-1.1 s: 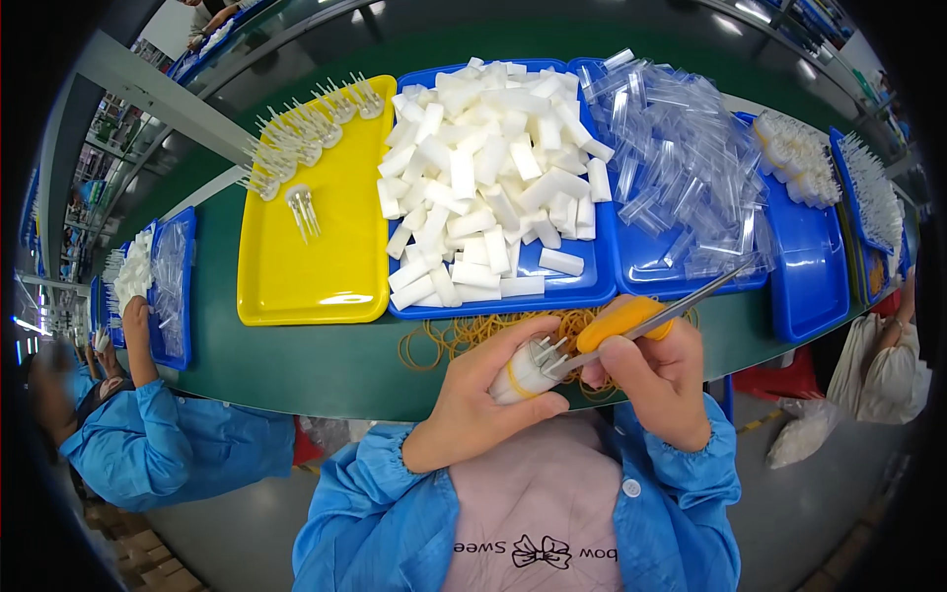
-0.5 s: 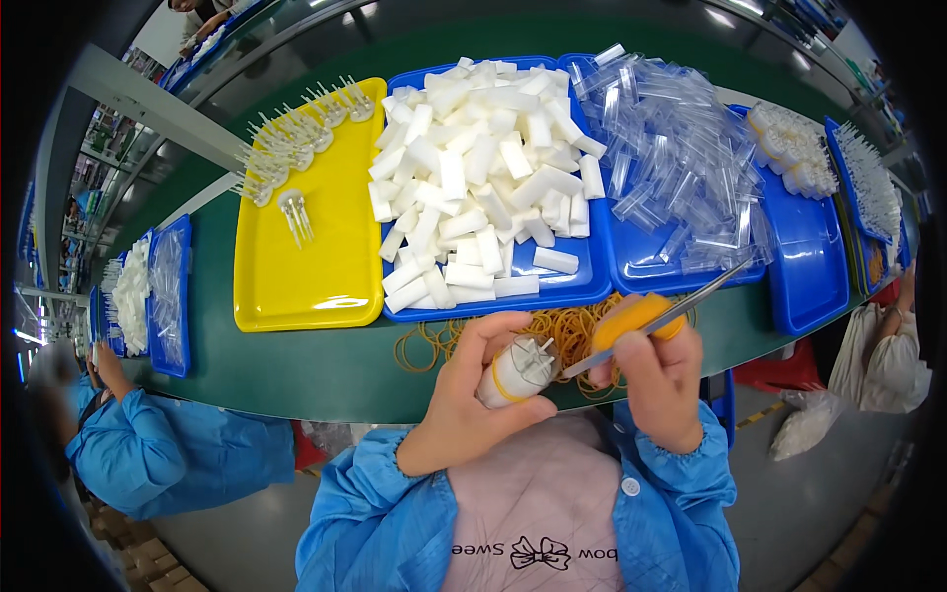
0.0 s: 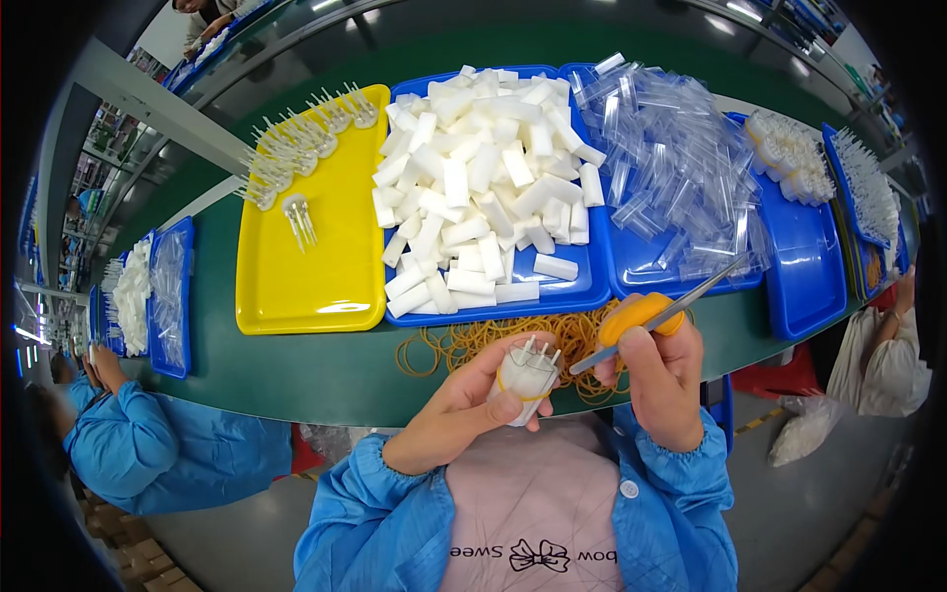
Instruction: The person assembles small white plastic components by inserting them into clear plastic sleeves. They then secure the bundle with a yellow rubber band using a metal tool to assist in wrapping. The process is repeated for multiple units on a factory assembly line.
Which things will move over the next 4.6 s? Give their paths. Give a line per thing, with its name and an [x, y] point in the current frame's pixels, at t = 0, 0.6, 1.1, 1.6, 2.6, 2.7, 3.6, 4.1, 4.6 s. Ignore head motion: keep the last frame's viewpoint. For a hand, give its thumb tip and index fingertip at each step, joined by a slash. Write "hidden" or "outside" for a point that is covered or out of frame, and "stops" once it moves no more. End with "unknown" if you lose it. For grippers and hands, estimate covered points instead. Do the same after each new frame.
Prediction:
metal tweezers: [660, 318] [624, 315] [633, 309] [638, 312] [621, 315] [617, 322] [626, 297] [696, 301] [735, 304]
left hand: [523, 394]/[544, 337] [540, 399]/[543, 328] [535, 391]/[546, 328] [491, 359]/[548, 349] [505, 389]/[546, 354] [505, 390]/[546, 356] [510, 363]/[562, 356] [463, 328]/[549, 340] [499, 332]/[559, 334]
right hand: [624, 333]/[610, 324] [587, 335]/[568, 332] [605, 322]/[591, 317] [595, 333]/[577, 324] [569, 355]/[558, 356] [566, 357]/[558, 358] [593, 328]/[575, 328] [686, 320]/[689, 300] [733, 335]/[746, 307]

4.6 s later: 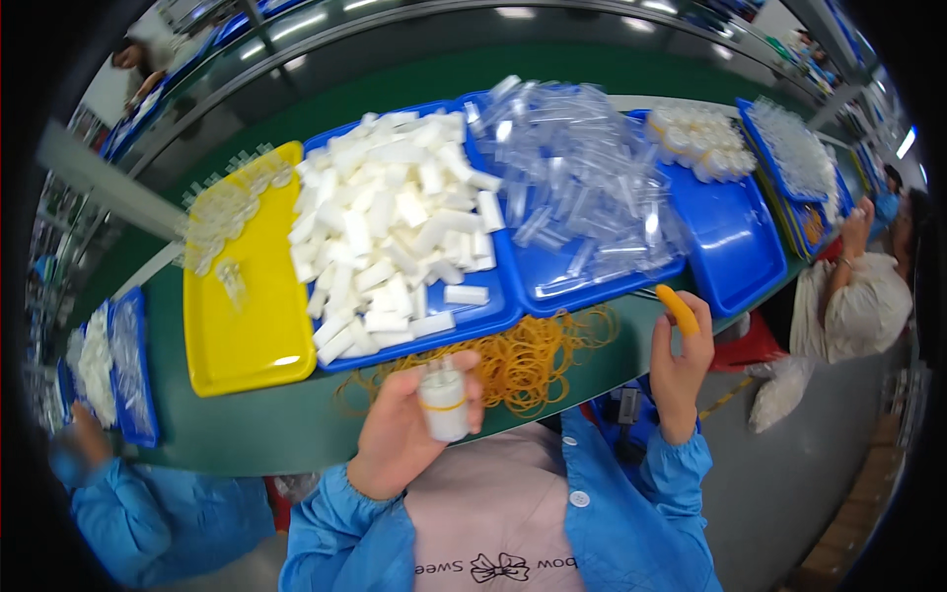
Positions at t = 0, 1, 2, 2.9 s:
rubber-banded bundle of white parts in clear sleeves: [444, 403] [500, 406] stops
metal tweezers: [654, 296] [619, 307] stops
left hand: [416, 364]/[475, 358] [493, 414]/[510, 367] [470, 403]/[515, 380] [479, 396]/[517, 375]
right hand: [660, 326]/[669, 297] [503, 439]/[500, 365] [500, 454]/[506, 370] [493, 454]/[501, 373]

